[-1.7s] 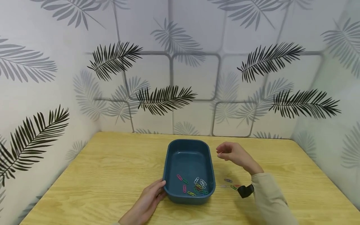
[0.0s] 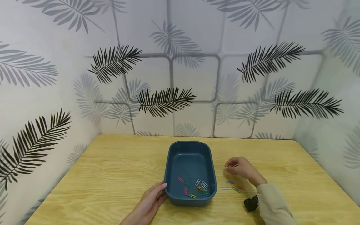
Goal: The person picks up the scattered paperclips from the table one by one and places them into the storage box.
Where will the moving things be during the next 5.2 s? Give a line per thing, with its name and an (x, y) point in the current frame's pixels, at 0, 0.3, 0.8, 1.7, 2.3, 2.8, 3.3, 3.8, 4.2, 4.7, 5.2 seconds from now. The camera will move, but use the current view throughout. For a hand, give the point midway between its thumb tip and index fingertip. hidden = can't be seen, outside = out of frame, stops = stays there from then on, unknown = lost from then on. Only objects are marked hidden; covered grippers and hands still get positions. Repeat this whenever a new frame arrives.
yellow paperclip: (228, 166) (230, 165) (225, 167) (202, 177) (201, 177) (203, 175) hidden hidden hidden hidden hidden
right hand: (223, 164) (226, 161) (221, 160) (202, 170) (200, 169) (201, 167) (201, 166) (209, 162) (223, 161) (234, 177) (235, 181)

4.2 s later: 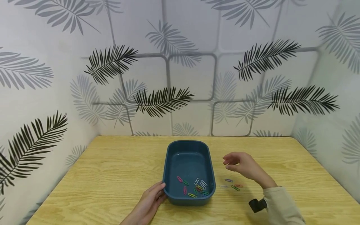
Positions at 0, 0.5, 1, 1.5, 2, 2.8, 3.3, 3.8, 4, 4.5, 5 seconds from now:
pinkish-red paperclip: (238, 185) (238, 185) (238, 185) (237, 183) (234, 178) (226, 168) (215, 169) (207, 173) (206, 173) (205, 174) (204, 189)
right hand: (221, 159) (233, 175) (234, 179) (234, 176) (231, 174) (223, 165) (214, 163) (206, 167) (205, 168) (204, 167) (209, 161)

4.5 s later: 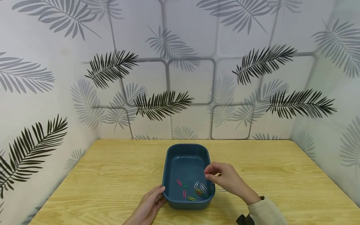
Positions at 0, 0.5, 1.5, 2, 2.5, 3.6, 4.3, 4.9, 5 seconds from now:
pinkish-red paperclip: (205, 177) (204, 192) stops
green paperclip: (235, 191) (235, 191) (235, 191) (234, 190) (232, 183) (212, 174) (203, 178) hidden hidden
right hand: (204, 170) (208, 164) (229, 183) (231, 183) (228, 177) (208, 170) (201, 172) (201, 169) (202, 169)

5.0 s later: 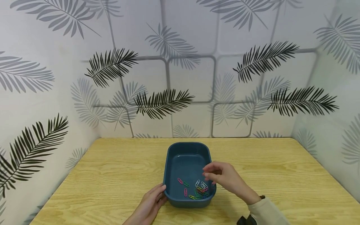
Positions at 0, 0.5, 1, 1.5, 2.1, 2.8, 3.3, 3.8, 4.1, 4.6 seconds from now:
blue paperclip: (229, 181) (229, 181) (229, 181) (229, 181) (228, 182) (227, 172) (219, 167) (208, 171) stops
right hand: (203, 167) (213, 160) (222, 163) (224, 172) (226, 176) (223, 167) (215, 163) (206, 166) stops

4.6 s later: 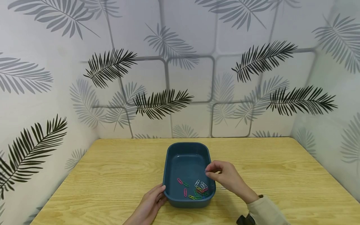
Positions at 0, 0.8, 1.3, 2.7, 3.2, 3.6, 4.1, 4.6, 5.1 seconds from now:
white paperclip: (224, 188) (224, 188) (224, 188) (224, 188) (224, 188) (223, 187) (223, 184) (221, 174) (211, 169)
right hand: (205, 167) (204, 166) (206, 165) (221, 182) (222, 184) (221, 181) (221, 179) (218, 168) (209, 163)

